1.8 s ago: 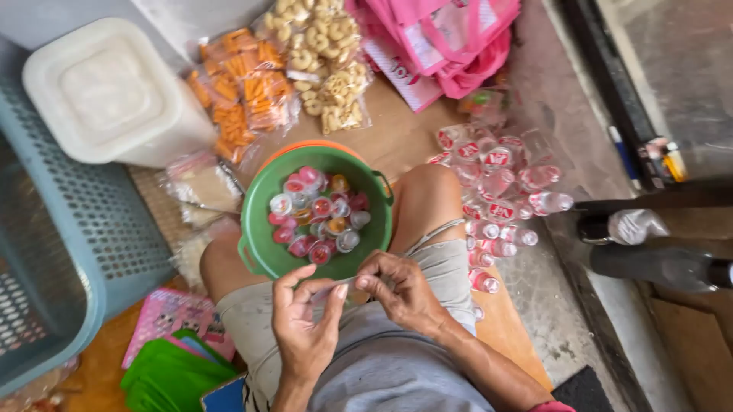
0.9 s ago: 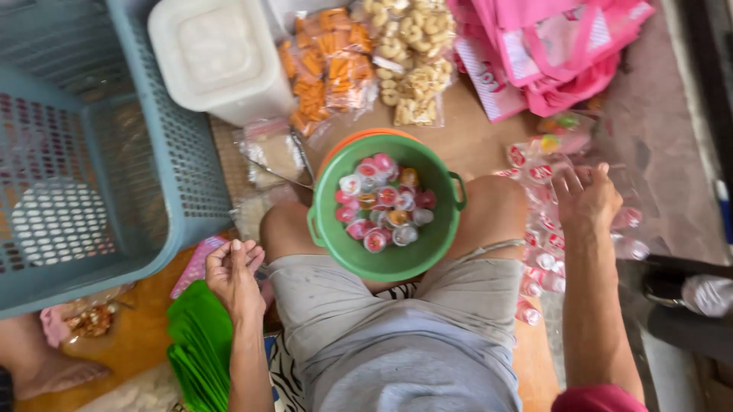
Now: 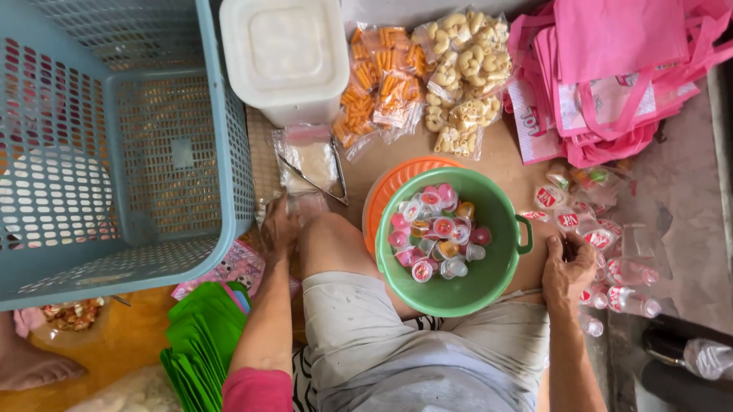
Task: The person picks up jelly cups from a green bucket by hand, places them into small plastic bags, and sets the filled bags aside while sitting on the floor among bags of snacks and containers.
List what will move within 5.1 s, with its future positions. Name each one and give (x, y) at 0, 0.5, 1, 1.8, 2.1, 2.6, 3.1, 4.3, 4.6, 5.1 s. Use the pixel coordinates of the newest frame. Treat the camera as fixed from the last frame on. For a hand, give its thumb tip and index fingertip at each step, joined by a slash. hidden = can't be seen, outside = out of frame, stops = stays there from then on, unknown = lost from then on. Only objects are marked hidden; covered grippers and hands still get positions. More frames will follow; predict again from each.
small clear zip bag: hidden hidden hidden hidden (289, 212) (290, 215) (283, 224) (422, 274) (396, 273) (382, 295)
left hand: (300, 210)/(286, 194) (291, 207)/(285, 205) (280, 218)/(283, 213) (293, 218)/(293, 212) (288, 217)/(290, 208) (284, 225)/(284, 225) (262, 239)/(268, 228) (274, 253)/(235, 244) (387, 337)/(383, 275) (412, 308)/(404, 293)
right hand: (554, 236)/(571, 235) (553, 237)/(562, 233) (556, 239)/(564, 235) (554, 237)/(567, 236) (553, 236)/(566, 235) (553, 238)/(567, 236) (571, 246)/(597, 239) (450, 276)/(450, 269) (423, 293)/(422, 286) (479, 255)/(480, 249)

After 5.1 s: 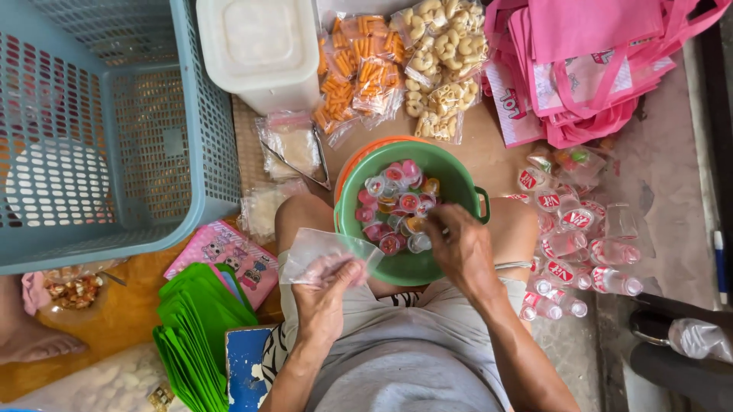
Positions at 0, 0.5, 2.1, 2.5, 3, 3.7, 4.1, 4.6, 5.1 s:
small clear zip bag: (330, 259) (321, 236) (338, 261) (346, 264) (367, 260) (329, 255) (341, 249) (354, 247) (351, 254)
pink jelly cup: hidden hidden (392, 261) (388, 266) (378, 256) (330, 247) (339, 241) (353, 241) (351, 246)
white jelly cup: hidden hidden hidden hidden hidden hidden (385, 231) (378, 247) (374, 246)
left hand: (357, 270)/(351, 257) (345, 239)/(342, 240) (364, 264)/(362, 250) (376, 263)/(371, 261) (387, 271)/(361, 236) (339, 254)/(321, 236) (353, 245)/(333, 224) (371, 252)/(351, 230) (371, 255)/(359, 231)
right hand: (426, 222)/(428, 217) (412, 216)/(399, 196) (400, 269)/(395, 256) (395, 270)/(391, 257) (384, 265)/(384, 259) (376, 191)/(380, 190) (397, 229)/(391, 236) (383, 259)/(383, 245) (377, 267)/(372, 261)

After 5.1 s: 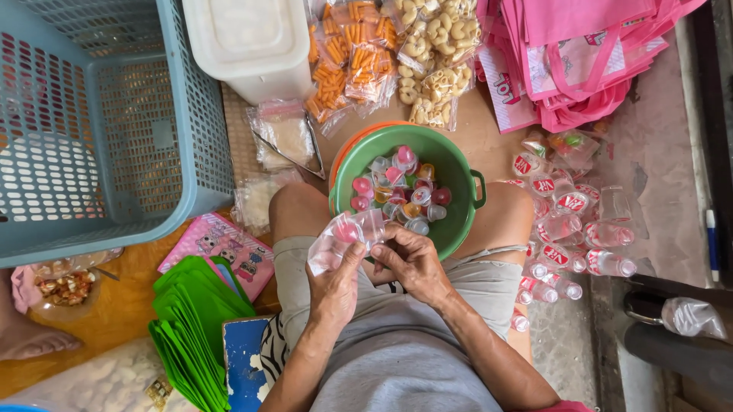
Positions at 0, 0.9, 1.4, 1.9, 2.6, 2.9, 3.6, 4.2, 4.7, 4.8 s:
small clear zip bag: (346, 239) (344, 243) (345, 239) (341, 240) (334, 248) (323, 246) (321, 243) (337, 255) (321, 257) (313, 256)
pink jelly cup: (346, 231) (344, 237) (331, 235) (330, 236) (326, 236) (303, 235) (301, 232) (325, 245) (303, 246) (296, 246)
white jelly cup: (369, 231) (370, 246) (361, 243) (358, 242) hidden hidden (301, 256) (323, 268) (303, 270) (296, 269)
orange jelly cup: hidden hidden (409, 214) (409, 214) (409, 214) (405, 219) (393, 235) (358, 249) (335, 248) (329, 246)
left hand: (366, 239)/(353, 216) (356, 242)/(347, 218) (347, 239)/(339, 211) (346, 243)/(335, 209) (352, 255)/(337, 218) (324, 249)/(312, 216) (349, 237)/(313, 215) (374, 265)/(338, 232) (346, 260)/(317, 237) (339, 258)/(311, 236)
right hand: (373, 252)/(367, 246) (360, 263)/(359, 239) (356, 252)/(356, 249) (366, 254)/(364, 267) (352, 269)/(346, 273) (385, 216)/(383, 209) (407, 233)/(403, 232) (373, 250)/(378, 246) (376, 251)/(370, 246) (404, 216)/(403, 208)

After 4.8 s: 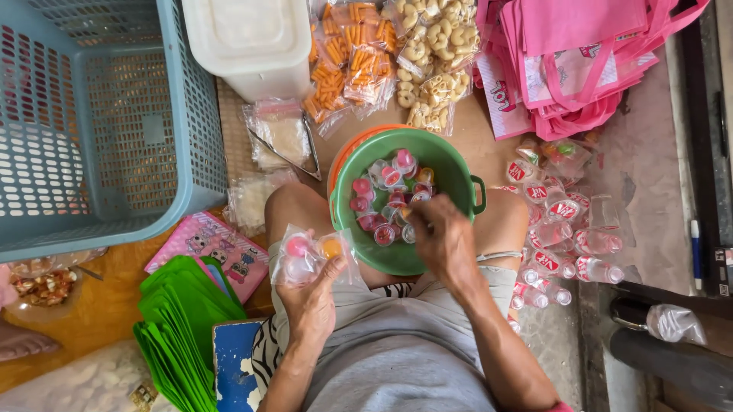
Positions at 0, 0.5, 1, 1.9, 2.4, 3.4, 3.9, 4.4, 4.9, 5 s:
small clear zip bag: (314, 256) (318, 250) (327, 244) (353, 236) (352, 233) (357, 236) (354, 236) (356, 238) (364, 236) (366, 239)
pink jelly cup: (297, 246) (300, 239) (309, 233) (329, 228) (327, 223) (333, 226) (331, 225) (334, 228) (335, 229) (338, 233)
white jelly cup: (297, 269) (302, 262) (311, 255) (326, 251) hidden hidden hidden hidden hidden hidden
orange jelly cup: (331, 246) (333, 239) (343, 233) (367, 224) (364, 220) (369, 227) (366, 229) (363, 231) (371, 228) (371, 230)
green jelly cup: hidden hidden (409, 221) (365, 247) (362, 242) (363, 245) (361, 247) (364, 251) (369, 247) (371, 250)
left hand: (341, 259)/(312, 236) (351, 250)/(313, 224) (360, 241)/(321, 217) (343, 228)/(345, 220) (326, 229)/(345, 226) (339, 236)/(338, 207) (340, 237)/(336, 206) (342, 239)/(340, 208) (345, 241)/(341, 213) (350, 243)/(344, 217)
right hand: (407, 217)/(406, 209) (402, 196)/(405, 189) (400, 230)/(405, 208) (381, 252)/(379, 247) (376, 251)/(374, 237) (384, 236)/(388, 232) (386, 239)/(388, 233) (384, 238)/(372, 227) (380, 243)/(381, 243) (381, 244)/(383, 238)

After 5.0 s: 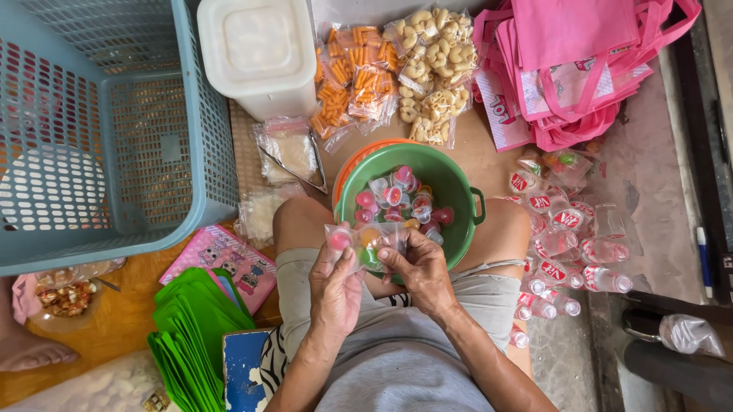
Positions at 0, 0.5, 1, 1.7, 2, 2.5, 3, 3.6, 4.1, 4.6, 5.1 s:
small clear zip bag: (365, 246) (360, 242) (384, 266) (385, 261) (386, 261) (393, 263) (394, 260) (399, 275) (411, 281) (406, 279) (416, 273)
pink jelly cup: (339, 240) (336, 237) (370, 286) (377, 281) (379, 281) (386, 283) hidden hidden hidden hidden hidden
orange jelly cup: (370, 237) (355, 235) (364, 248) (378, 269) (380, 269) (388, 273) (393, 279) (400, 288) (406, 287) (412, 285) (418, 284)
green jelly cup: (370, 256) (364, 254) (390, 274) (396, 269) (398, 268) (405, 269) (408, 274) (412, 281) (422, 283) (431, 284) (437, 285)
left hand: (350, 250)/(344, 225) (349, 246)/(340, 222) (380, 257)/(387, 255) (381, 250)/(388, 246) (382, 250)/(388, 247) (391, 252)/(394, 245) (395, 254)/(398, 249) (407, 266)/(396, 239) (411, 276)/(397, 251) (389, 277)/(381, 268) (386, 263)/(396, 245)
right hand: (379, 250)/(381, 245) (378, 255)/(376, 249) (396, 255)/(406, 241) (411, 251)/(423, 237) (415, 246)/(425, 237) (415, 245)/(426, 237) (407, 250)/(422, 238) (412, 261)/(424, 256) (433, 267)/(451, 267) (432, 267)/(452, 267) (449, 254)/(466, 256)

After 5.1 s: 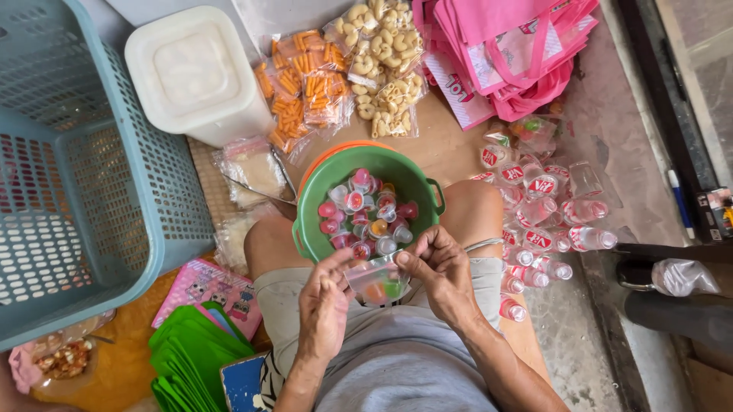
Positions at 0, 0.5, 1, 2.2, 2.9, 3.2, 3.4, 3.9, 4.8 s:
small clear zip bag: (377, 279) (381, 279) (432, 261) (526, 137) stops
orange jelly cup: (373, 293) (412, 272) (446, 255) hidden hidden hidden hidden hidden hidden
green jelly cup: (393, 290) (407, 283) hidden hidden hidden hidden hidden hidden hidden
empty clear zip bag: hidden hidden hidden hidden hidden hidden (242, 224) (228, 235) (291, 293)
left hand: (337, 278)/(349, 257) (383, 261)/(393, 272) (346, 244)/(369, 238) (244, 239)/(229, 243) (247, 230)/(244, 218) (257, 228)/(246, 221) (247, 225)/(243, 228) (219, 237)/(226, 230) (293, 310)/(276, 263)
right hand: (399, 256)/(417, 255) (406, 255)/(420, 244) (469, 251)/(460, 228) (465, 219)/(481, 205) (463, 221)/(479, 207) (463, 221)/(478, 207) (463, 220)/(479, 207) (465, 221)/(481, 208) (320, 291)/(323, 277)

